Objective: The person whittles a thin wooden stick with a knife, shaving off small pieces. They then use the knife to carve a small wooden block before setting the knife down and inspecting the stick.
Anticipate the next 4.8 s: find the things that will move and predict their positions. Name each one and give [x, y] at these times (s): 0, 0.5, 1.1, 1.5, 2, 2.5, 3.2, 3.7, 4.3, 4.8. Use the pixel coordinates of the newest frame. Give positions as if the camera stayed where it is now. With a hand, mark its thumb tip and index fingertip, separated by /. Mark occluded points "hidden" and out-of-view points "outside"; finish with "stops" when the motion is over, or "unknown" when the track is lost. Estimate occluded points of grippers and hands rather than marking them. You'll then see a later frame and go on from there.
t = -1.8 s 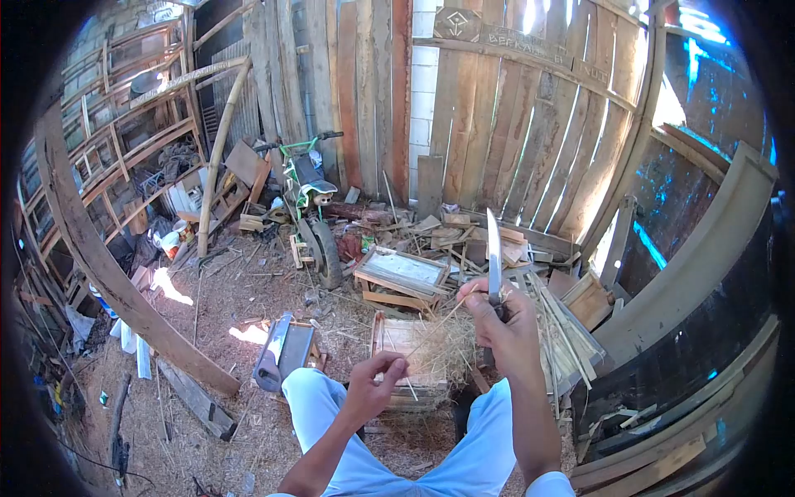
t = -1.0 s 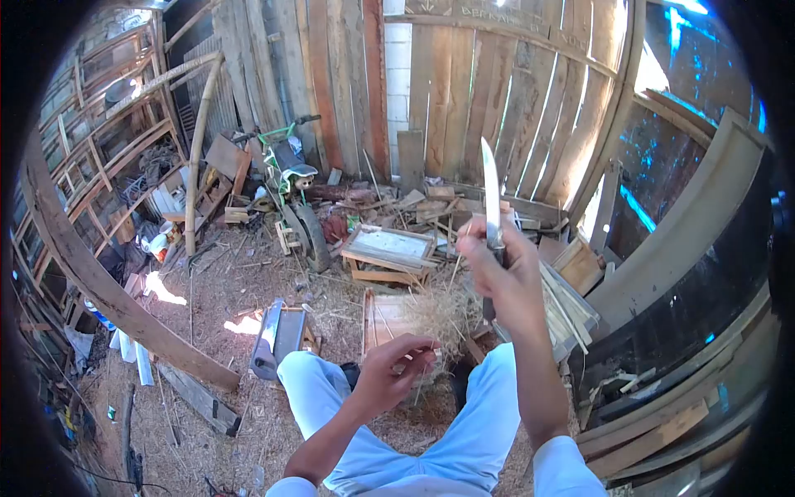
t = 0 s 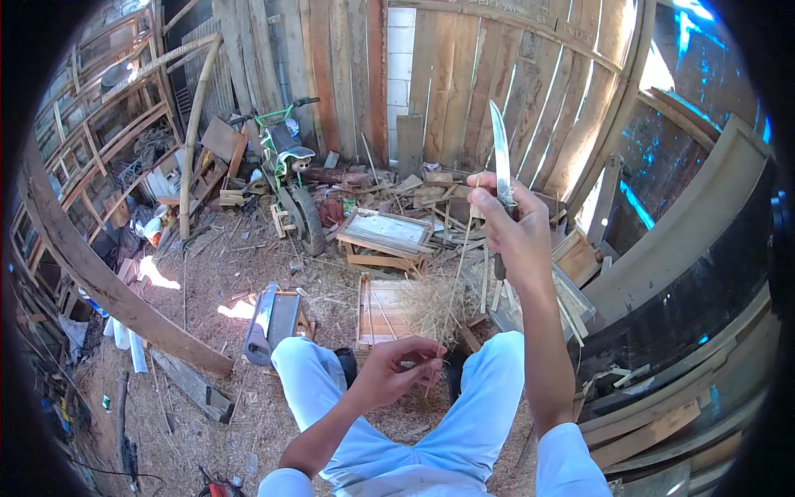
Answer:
knife with dark handle: [503, 190] [458, 209] [428, 288] [435, 300] [452, 285] [502, 226] [445, 297] [481, 267] [493, 265] [463, 301]
thin wooden stick: [452, 293] [431, 311] [369, 255] [385, 275] [416, 256] [459, 264] [473, 251] [473, 271] [468, 281] [483, 283]
left hand: [437, 360]/[442, 349] [433, 311]/[439, 298] [376, 261]/[371, 249] [357, 220]/[363, 211] [416, 278]/[423, 257] [432, 317]/[445, 302] [419, 311]/[424, 299] [414, 326]/[420, 314] [397, 333]/[409, 317] [411, 335]/[423, 320]
right hand: [482, 189]/[474, 182] [438, 217]/[434, 209] [412, 313]/[410, 306] [419, 329]/[419, 321] [421, 310]/[422, 303] [484, 226]/[474, 223] [451, 295]/[425, 285] [482, 271]/[455, 271] [497, 262]/[472, 260] [468, 294]/[443, 297]

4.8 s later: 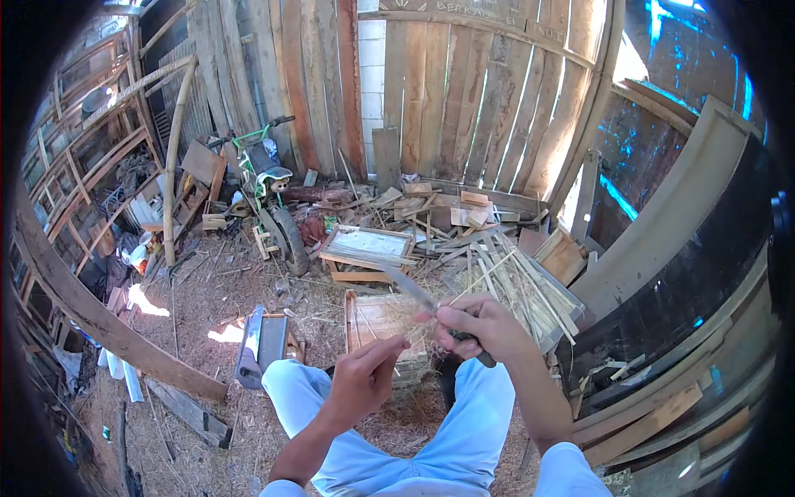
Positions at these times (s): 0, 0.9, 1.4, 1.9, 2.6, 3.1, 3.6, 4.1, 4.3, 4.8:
knife with dark handle: [441, 316] [445, 310] [433, 318] [445, 287] [469, 262] [404, 321] [408, 326] [443, 288] [484, 244] [406, 316]
thin wooden stick: [461, 296] [428, 285] [440, 292] [426, 301] [410, 300] [424, 281] [432, 290] [426, 299] [418, 297] [425, 283]
left hand: [393, 352]/[403, 337] [383, 339]/[390, 334] [394, 346]/[398, 345] [382, 352]/[388, 353] [365, 354]/[370, 350] [382, 335]/[389, 338] [386, 347]/[392, 355] [380, 352]/[388, 362] [367, 353]/[374, 360] [382, 340]/[387, 348]
right hand: [445, 308]/[421, 313] [454, 299]/[460, 262] [441, 301]/[416, 303] [448, 280]/[424, 283] [471, 253]/[451, 250] [408, 316]/[389, 314] [410, 322]/[389, 323] [444, 280]/[427, 290] [486, 232]/[467, 239] [407, 314]/[388, 316]

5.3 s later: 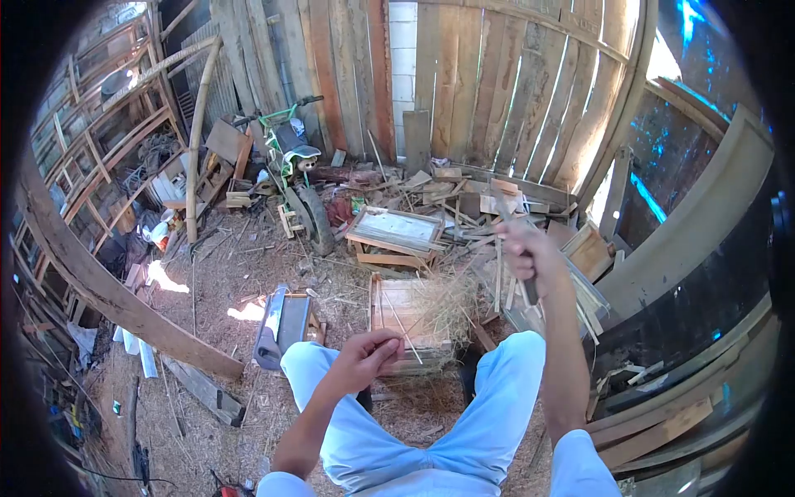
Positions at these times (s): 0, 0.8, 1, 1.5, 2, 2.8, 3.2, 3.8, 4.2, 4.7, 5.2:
knife with dark handle: [517, 242] [435, 298] [434, 307] [477, 254] [463, 249] [442, 319] [462, 335] [460, 343] [438, 355] [456, 332] [475, 312]
thin wooden stick: [450, 282] [357, 251] [360, 268] [384, 269] [413, 273] [457, 281] [470, 328] [467, 336] [459, 332] [465, 322] [456, 319]
left hand: [397, 340]/[403, 348] [370, 264]/[375, 260] [322, 230]/[326, 223] [300, 263]/[299, 264] [376, 321]/[380, 320] [419, 348]/[424, 345] [432, 376]/[435, 372] [418, 379]/[419, 371] [409, 375]/[414, 361] [407, 369]/[411, 355] [395, 359]/[400, 350]
right hand: [510, 235]/[490, 241] [425, 315]/[428, 318] [429, 321]/[429, 322] [462, 262]/[458, 258] [466, 253]/[459, 246] [449, 319]/[430, 320] [463, 341]/[444, 338] [463, 343]/[450, 339] [439, 355]/[426, 350] [456, 331]/[443, 327] [473, 312]/[467, 321]

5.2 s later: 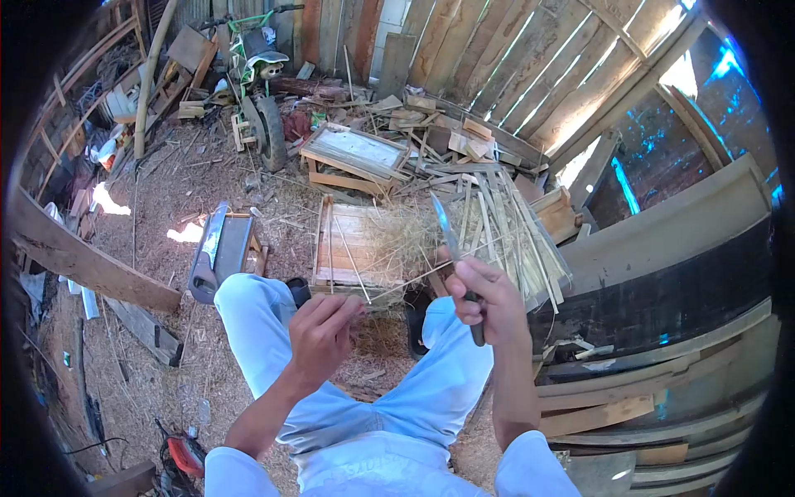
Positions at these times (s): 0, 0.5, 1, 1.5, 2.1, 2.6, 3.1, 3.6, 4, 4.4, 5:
knife with dark handle: [458, 265] [475, 255] [485, 247] [496, 232] [482, 235] [525, 236] [566, 213] [505, 213] [453, 245] [464, 258] [467, 272]
thin wooden stick: [434, 270] [426, 263] [426, 261] [430, 252] [459, 247] [439, 238] [448, 243] [452, 239] [436, 252] [448, 267] [448, 289]
left hand: [351, 310]/[358, 300] [336, 302]/[344, 292] [334, 298]/[340, 291] [339, 292]/[342, 286] [352, 291]/[356, 286] [344, 292]/[344, 283] [332, 292]/[336, 286] [357, 299]/[361, 294] [402, 276]/[403, 271] [411, 294]/[410, 290] [410, 305]/[416, 298]
right hand: [456, 265]/[447, 274] [480, 251]/[463, 238] [493, 241]/[470, 230] [499, 230]/[481, 218] [492, 230]/[467, 216] [534, 219]/[516, 206] [572, 204]/[553, 197] [510, 211]/[490, 196] [462, 245]/[438, 230] [475, 265]/[442, 251] [469, 283]/[434, 280]

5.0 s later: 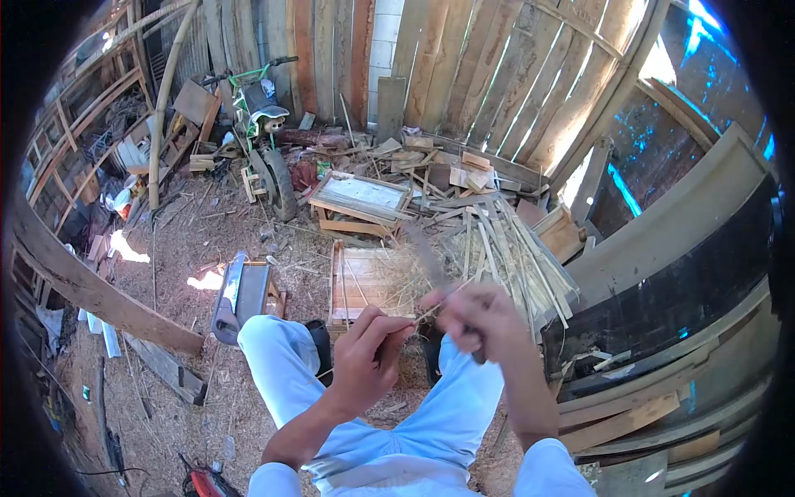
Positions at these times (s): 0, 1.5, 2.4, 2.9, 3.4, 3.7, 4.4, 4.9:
knife with dark handle: [448, 292] [423, 320] [441, 295] [440, 265] [418, 303] [423, 309] [425, 309] [433, 293]
thin wooden stick: [435, 308] [433, 313] [419, 308] [397, 277] [431, 295] [434, 301] stops
left hand: [405, 326]/[408, 319] [396, 330]/[404, 323] [383, 328]/[388, 323] [369, 302]/[367, 300] [397, 321]/[395, 318] [397, 327]/[394, 327] [400, 329]/[397, 325] [403, 330]/[402, 329]
right hand: [449, 300]/[421, 302] [441, 308]/[413, 309] [454, 286]/[426, 283] [447, 266]/[428, 249] [426, 306]/[401, 304] [432, 303]/[406, 307] [431, 311]/[406, 309] [436, 300]/[413, 300]

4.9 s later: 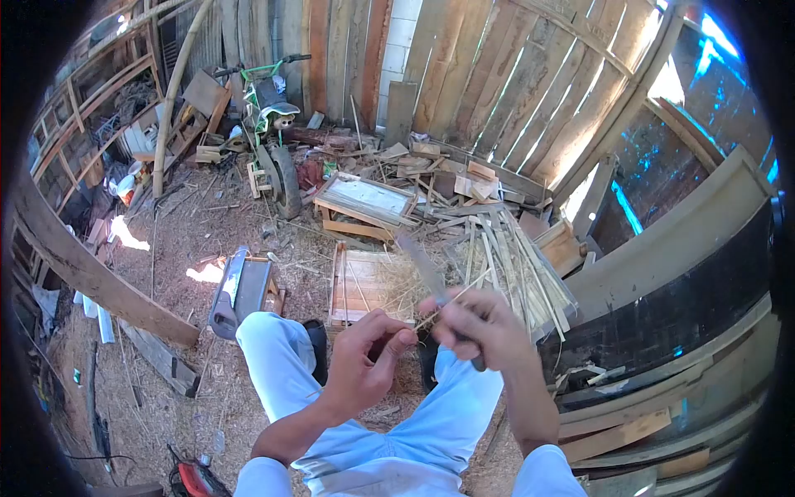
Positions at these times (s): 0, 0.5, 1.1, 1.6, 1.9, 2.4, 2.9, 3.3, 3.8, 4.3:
knife with dark handle: [442, 299] [479, 272] [452, 263] [439, 273] [489, 243] [419, 283] [417, 316] [428, 315] [448, 303] [474, 293]
thin wooden stick: [442, 308] [439, 311] [386, 256] [314, 267] [403, 265] [450, 209] [481, 247] [493, 256] [492, 262] [503, 270]
left hand: [410, 334]/[409, 334] [405, 333]/[404, 336] [385, 265]/[388, 267] [311, 226]/[314, 227] [337, 283]/[334, 283] [384, 296]/[388, 293] [408, 316]/[413, 313] [415, 325]/[420, 323] [411, 330]/[419, 336] [399, 342]/[402, 341]
right hand: [446, 307]/[422, 306] [481, 276]/[457, 273] [446, 261]/[435, 259] [434, 289]/[432, 285] [476, 243]/[476, 230] [430, 284]/[411, 261] [432, 314]/[409, 310] [447, 308]/[424, 309] [458, 307]/[431, 303] [485, 298]/[456, 293]

